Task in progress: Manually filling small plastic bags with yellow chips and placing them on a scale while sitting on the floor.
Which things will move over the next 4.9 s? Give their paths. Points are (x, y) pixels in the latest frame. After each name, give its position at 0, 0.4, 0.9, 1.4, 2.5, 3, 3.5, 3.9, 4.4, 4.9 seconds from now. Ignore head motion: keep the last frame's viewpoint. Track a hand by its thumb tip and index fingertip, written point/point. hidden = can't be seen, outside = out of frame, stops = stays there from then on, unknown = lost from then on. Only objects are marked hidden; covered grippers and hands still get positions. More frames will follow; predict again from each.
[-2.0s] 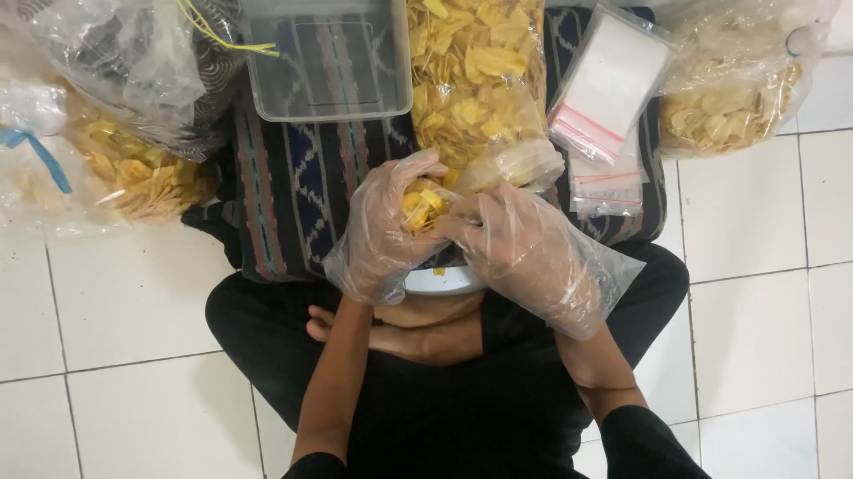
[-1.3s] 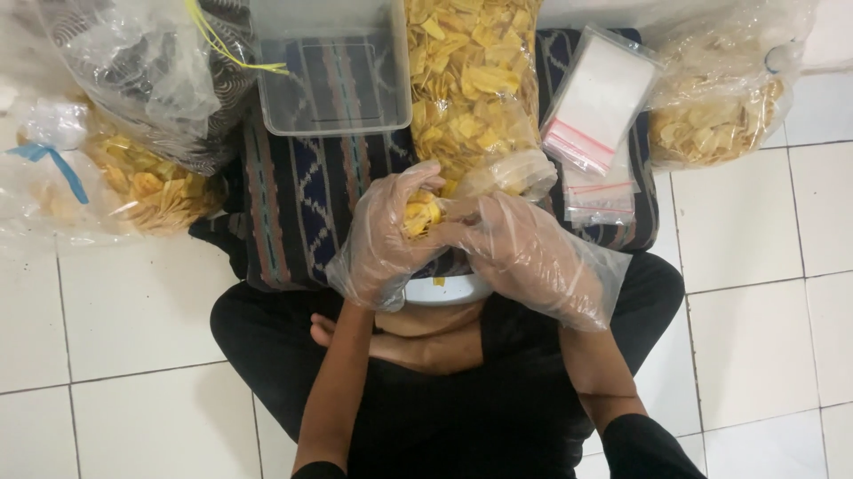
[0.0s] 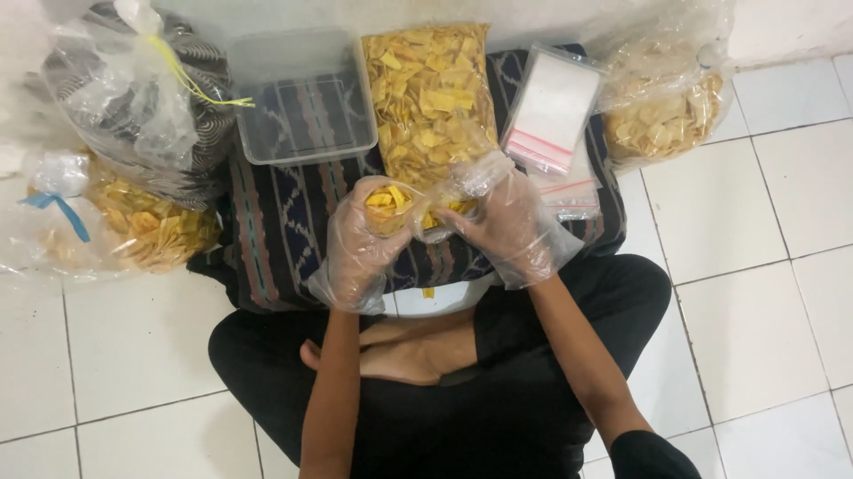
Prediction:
left hand: (420, 221)/(395, 186) (421, 219)/(394, 197) (420, 217)/(392, 191) (418, 216)/(389, 190) (419, 210)/(393, 177) (411, 204)/(382, 165) (403, 209)/(375, 174) (407, 203)/(382, 177) (389, 208)/(381, 173) (400, 212)/(380, 175)
right hand: (438, 206)/(473, 180) (454, 191)/(474, 181) (458, 181)/(475, 177) (448, 169)/(463, 158) (441, 172)/(458, 158) (448, 185)/(465, 177) (457, 188)/(468, 187) (443, 178)/(475, 147) (449, 177)/(466, 180) (454, 219)/(485, 196)

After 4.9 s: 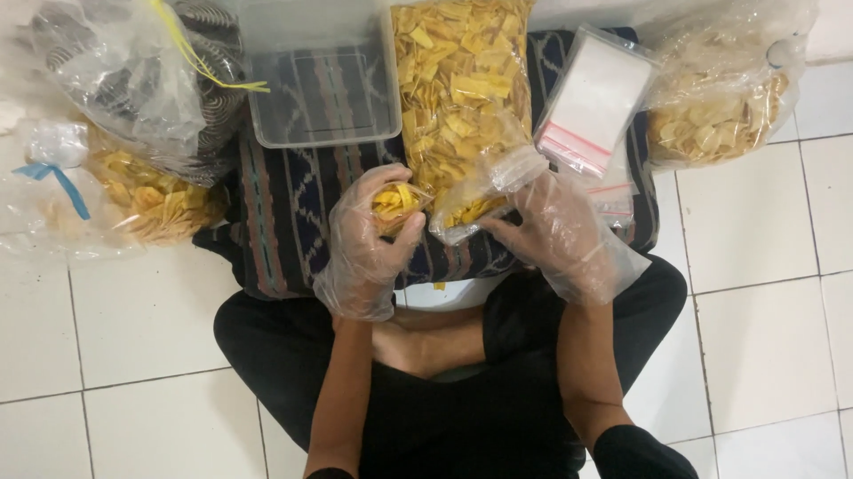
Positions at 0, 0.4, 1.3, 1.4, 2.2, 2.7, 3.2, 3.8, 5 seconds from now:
small zip bag of yellow chips: (396, 208) (400, 207) (399, 208) (399, 207) (398, 207) (403, 219) (417, 243) (397, 250) (405, 245)
left hand: (425, 216)/(406, 172) (433, 213)/(404, 170) (430, 213)/(405, 173) (430, 213)/(405, 173) (430, 215)/(406, 172) (444, 234)/(417, 180) (429, 244)/(415, 219) (440, 233)/(417, 213) (408, 227)/(399, 217)
right hand: (480, 220)/(517, 198) (458, 223)/(498, 198) (483, 185)/(505, 190) (478, 186)/(507, 192) (473, 201)/(493, 208) (491, 229)/(502, 230) (424, 253)/(427, 253) (392, 252)/(404, 261) (412, 248)/(408, 233)

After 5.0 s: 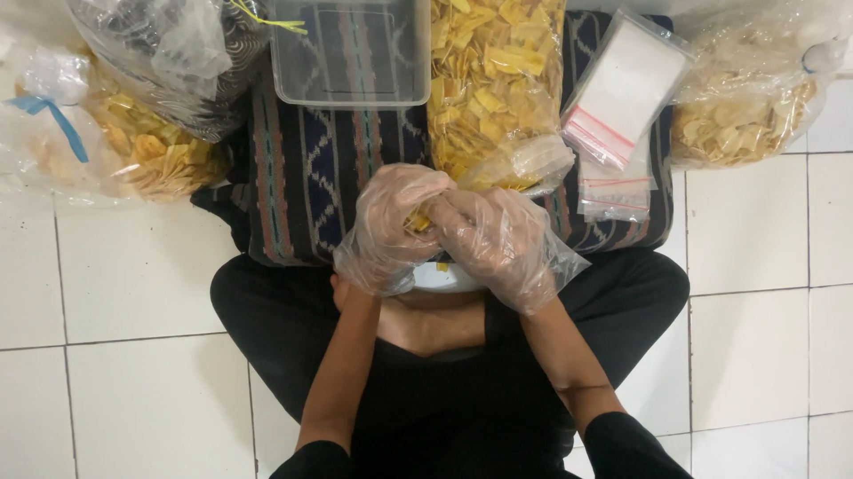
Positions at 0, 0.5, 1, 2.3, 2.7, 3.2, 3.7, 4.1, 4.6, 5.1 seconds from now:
small zip bag of yellow chips: (420, 220) (419, 215) (418, 197) (402, 170) (401, 152) (398, 148) (414, 146) (413, 147) (418, 157) (434, 182)
left hand: (418, 203)/(409, 193) (416, 203)/(405, 194) (457, 200)/(430, 159) (441, 192)/(412, 161) (440, 164)/(387, 132) (440, 162)/(389, 132) (446, 167)/(400, 124) (452, 170)/(403, 118) (450, 174)/(409, 112) (466, 196)/(439, 142)
right hand: (439, 219)/(436, 203) (433, 204)/(433, 199) (447, 189)/(436, 185) (501, 174)/(518, 165) (510, 182)/(514, 195) (518, 174)/(535, 189) (479, 189)/(512, 190) (473, 187)/(503, 192) (496, 181)/(515, 193) (493, 192)/(494, 184)

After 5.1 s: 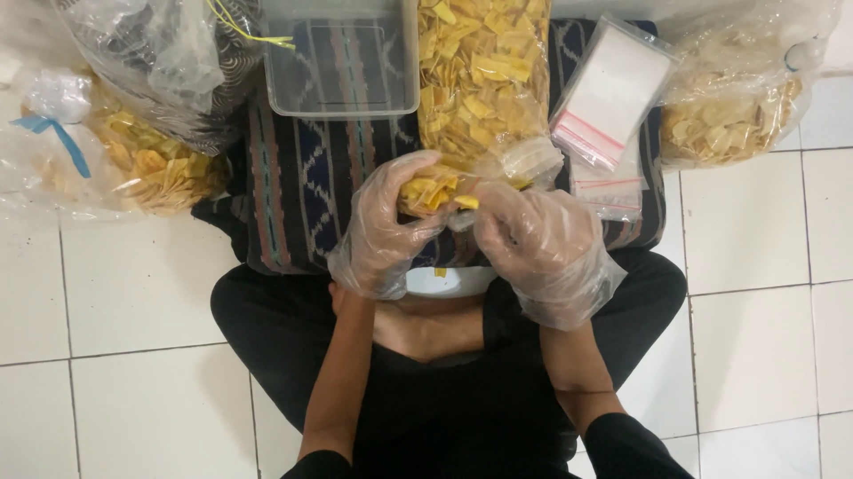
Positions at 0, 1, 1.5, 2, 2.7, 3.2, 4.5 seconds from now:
small zip bag of yellow chips: (428, 193) (423, 193) (417, 199) (420, 200) (433, 224) (424, 212) (427, 223)
left hand: (460, 205)/(431, 154) (445, 204)/(436, 163) (456, 205)/(436, 161) (446, 226)/(421, 173) (411, 197)/(409, 194) (442, 211)/(419, 178) (432, 203)/(410, 187)
right hand: (485, 201)/(486, 193) (424, 214)/(423, 205) (459, 216)/(427, 205) (461, 201)/(461, 191) (462, 200)/(479, 194) (458, 202)/(466, 194) (454, 200)/(464, 197)

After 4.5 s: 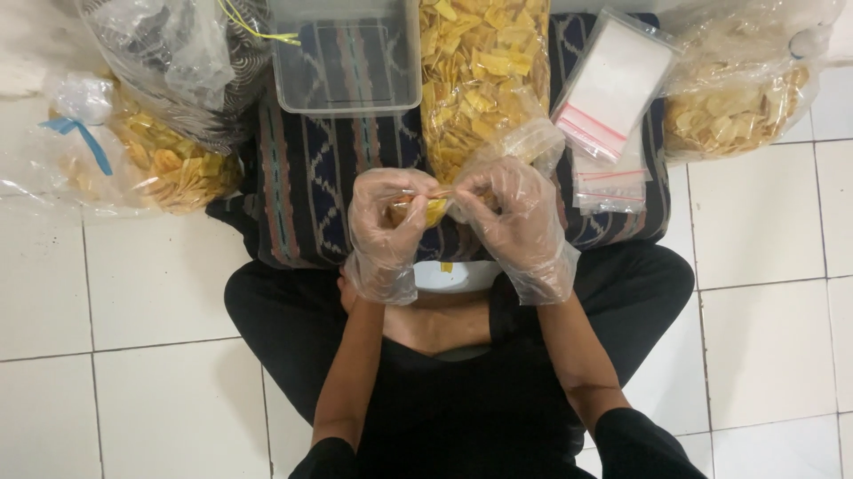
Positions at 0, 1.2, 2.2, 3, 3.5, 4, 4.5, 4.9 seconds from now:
small zip bag of yellow chips: (425, 208) (418, 203) (356, 101) outside (336, 35) stops
left hand: (431, 192)/(410, 177) (409, 190)/(397, 170) (332, 104)/(291, 45) (364, 83)/(332, 33) (371, 87)/(352, 42) (491, 159)/(469, 109) (484, 164)/(476, 125) (468, 184)/(459, 165)
right hand: (453, 189)/(463, 186) (432, 194)/(446, 178) (333, 73)/(341, 64) outside (370, 76)/(363, 48) (536, 152)/(565, 120) (538, 141)/(555, 122) (555, 149)/(571, 141)

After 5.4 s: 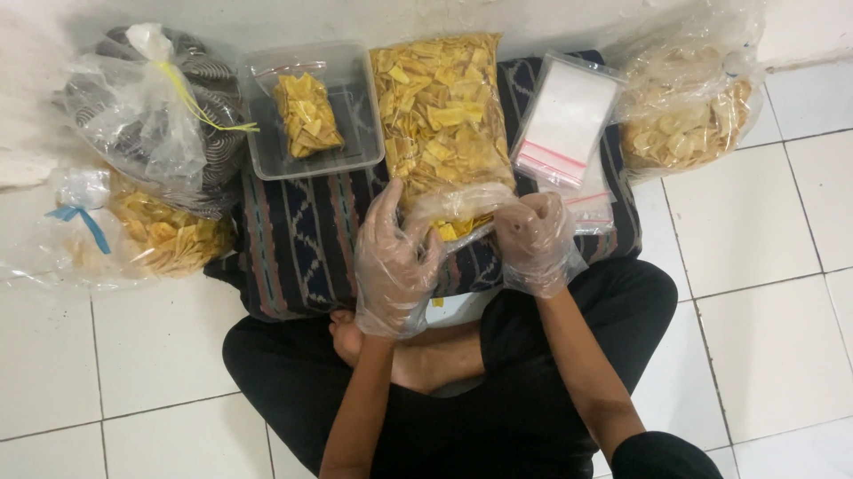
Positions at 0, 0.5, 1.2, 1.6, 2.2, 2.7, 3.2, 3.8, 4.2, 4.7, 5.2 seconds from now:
large clear bag of yellow chips: (443, 133) (444, 130) (448, 129) (454, 128) (475, 116) stops
left hand: (433, 224)/(425, 216) (420, 229)/(413, 194) (427, 227)/(421, 188) (438, 226)/(430, 197) (524, 243)/(528, 224) (583, 212)/(592, 189) (526, 210)/(516, 217) (571, 193)/(563, 195) (576, 195)/(559, 198) (583, 194)/(566, 199) (583, 199)/(567, 203)
right hand: (514, 202)/(510, 212) (455, 228)/(461, 224) (437, 236)/(448, 227) (482, 232)/(487, 228) (594, 212)/(597, 190) (595, 198)/(595, 189) (592, 193)/(596, 185) (595, 193)/(598, 190) (606, 185)/(608, 180) (587, 195)/(590, 193) (595, 192)/(598, 194)

